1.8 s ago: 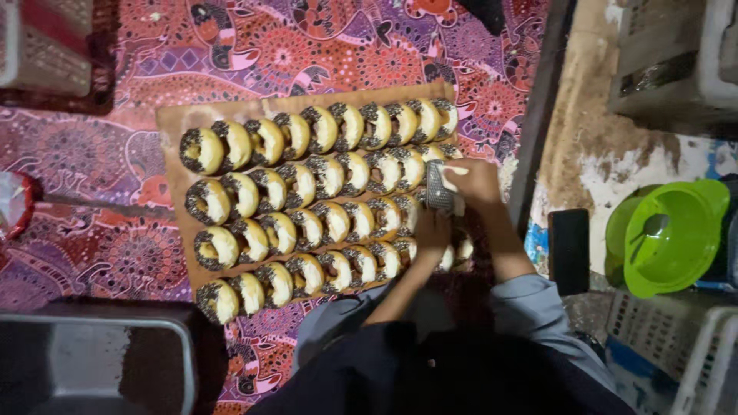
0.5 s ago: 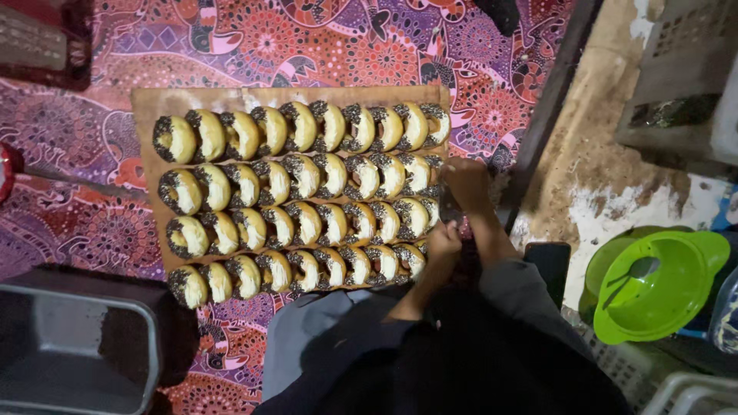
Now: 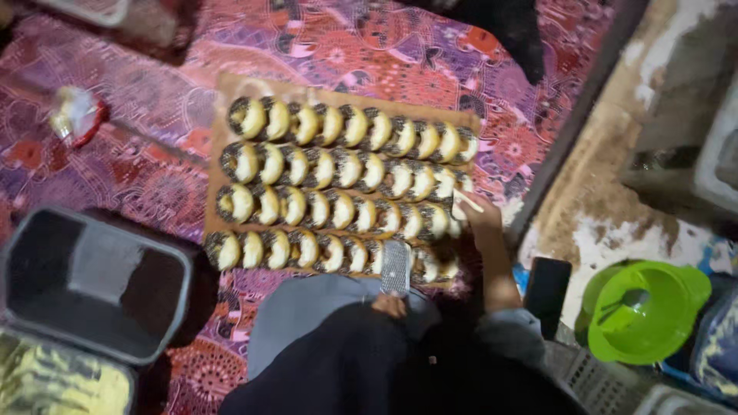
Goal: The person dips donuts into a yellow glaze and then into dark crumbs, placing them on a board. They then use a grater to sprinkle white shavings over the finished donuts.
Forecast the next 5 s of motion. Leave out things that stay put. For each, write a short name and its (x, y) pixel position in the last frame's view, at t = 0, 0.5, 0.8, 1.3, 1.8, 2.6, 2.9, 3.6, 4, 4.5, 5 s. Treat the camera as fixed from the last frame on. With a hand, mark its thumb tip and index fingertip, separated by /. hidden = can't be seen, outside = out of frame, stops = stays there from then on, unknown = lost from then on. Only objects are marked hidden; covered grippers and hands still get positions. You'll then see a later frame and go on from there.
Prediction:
small metal hand grater: (395, 266) (277, 173) (265, 146) (278, 170) (294, 151) (318, 162) (331, 185) (349, 183) (342, 167) (356, 199) (355, 161)
piece of white cheese: (461, 204) (288, 166) (260, 136) (272, 132) (287, 138) (309, 143) (319, 138) (335, 142) (332, 151) (343, 144) (348, 144)
left hand: (396, 273)/(401, 284) (281, 198)/(286, 206) (272, 171)/(279, 180) (282, 191)/(289, 202) (300, 174)/(307, 185) (319, 182)/(324, 184) (329, 212)/(330, 219) (349, 203)/(351, 212) (348, 192)/(350, 196) (358, 221)/(356, 232) (358, 186)/(361, 194)
right hand: (458, 206)/(460, 195) (285, 182)/(287, 153) (260, 150)/(265, 125) (271, 143)/(275, 121) (287, 151)/(287, 130) (312, 154)/(312, 132) (319, 150)/(323, 131) (337, 151)/(336, 130) (332, 163)/(336, 141) (340, 155)/(347, 136) (352, 155)/(349, 134)

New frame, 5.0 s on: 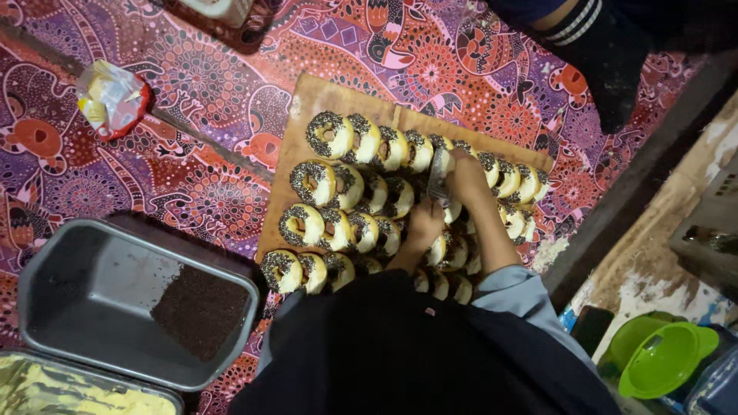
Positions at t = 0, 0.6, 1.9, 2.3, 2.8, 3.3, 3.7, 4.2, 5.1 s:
small metal hand grater: (438, 175) (458, 191) (471, 212) (476, 198) (502, 210) (499, 219) (515, 214) (514, 222) (522, 223)
piece of white cheese: (446, 163) (483, 181) (500, 191) (488, 181) (530, 199) (513, 182) (560, 214) (536, 195) (542, 199)
left hand: (439, 204)/(437, 210) (457, 217)/(456, 224) (467, 241)/(462, 248) (474, 225)/(474, 230) (497, 238)/(494, 245) (492, 246)/(487, 252) (508, 240)/(502, 246) (507, 246)/(501, 257) (521, 244)/(519, 246)
right hand: (450, 176)/(449, 152) (475, 192)/(482, 170) (490, 202)/(494, 181) (484, 194)/(485, 175) (518, 207)/(519, 188) (502, 191)/(509, 175) (543, 220)/(547, 202) (526, 204)/(531, 187) (531, 205)/(536, 192)

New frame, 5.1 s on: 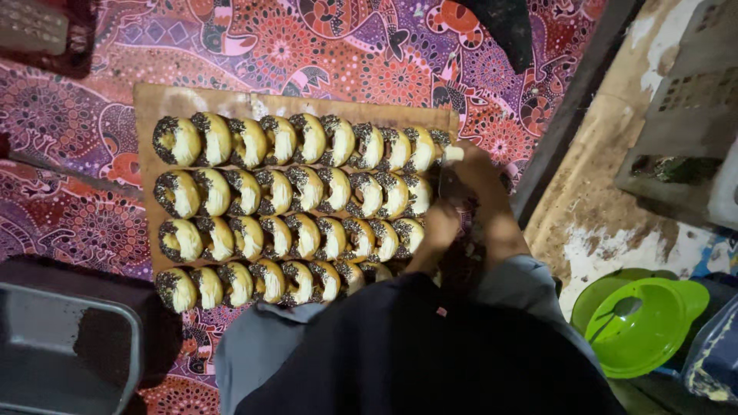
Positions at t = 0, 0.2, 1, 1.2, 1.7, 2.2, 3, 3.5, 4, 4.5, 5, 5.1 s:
small metal hand grater: (444, 184) (450, 209) (317, 270) (299, 275) (313, 269) (469, 329) (493, 343) (504, 352) stops
piece of white cheese: (453, 153) (461, 153) (353, 291) (307, 313) (284, 340) (469, 405) (498, 397) outside hidden hidden hidden hidden
left hand: (453, 207)/(454, 209) (453, 248)/(451, 248) (297, 330)/(306, 333) (278, 340)/(286, 342) (294, 350)/(298, 344) (354, 377)/(357, 361) (313, 340)/(315, 332) (281, 328)/(287, 315) (265, 279)/(254, 267) (256, 269)/(254, 262) (294, 298)/(292, 289) (302, 304)/(300, 294)
right hand: (450, 162)/(455, 146) (457, 161)/(460, 144) (354, 292)/(360, 270) (310, 311)/(313, 287) (294, 336)/(297, 323) (473, 392)/(497, 380) (501, 386)/(511, 386) (490, 357)/(511, 355) (437, 230)/(432, 232) (444, 222)/(430, 229) (481, 340)/(480, 331) (518, 378)/(518, 369)

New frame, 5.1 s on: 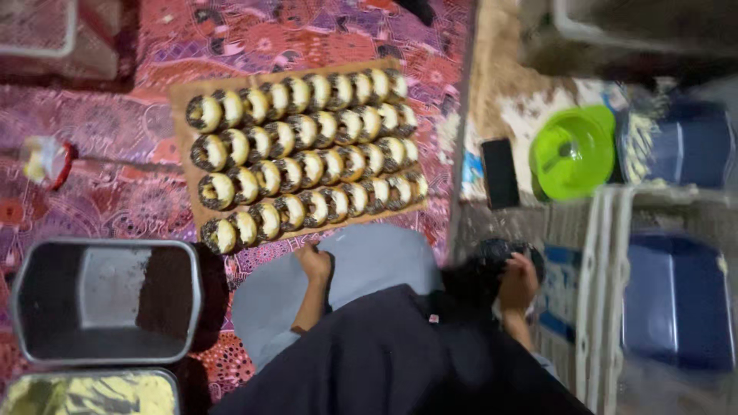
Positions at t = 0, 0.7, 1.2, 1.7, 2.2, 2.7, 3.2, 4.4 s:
small metal hand grater: (518, 294) (514, 261) (529, 269) (410, 257) (358, 244) (321, 199) (317, 182) (307, 185)
piece of white cheese: hidden (530, 275) (558, 288) (433, 270) (420, 272) (300, 194) (275, 169) (252, 174)
left hand: (319, 250)/(316, 241) (337, 256)/(333, 244) (360, 269)/(355, 258) (425, 312)/(425, 283) (353, 284)/(355, 271) (298, 218)/(313, 223) (291, 197)/(301, 208) (276, 200)/(286, 208)
right hand: (515, 261)/(514, 255) (510, 278)/(541, 264) (534, 276)/(548, 268) (434, 272)/(434, 263) (421, 277)/(419, 263) (306, 203)/(304, 184) (291, 180)/(284, 162) (265, 181)/(260, 166)

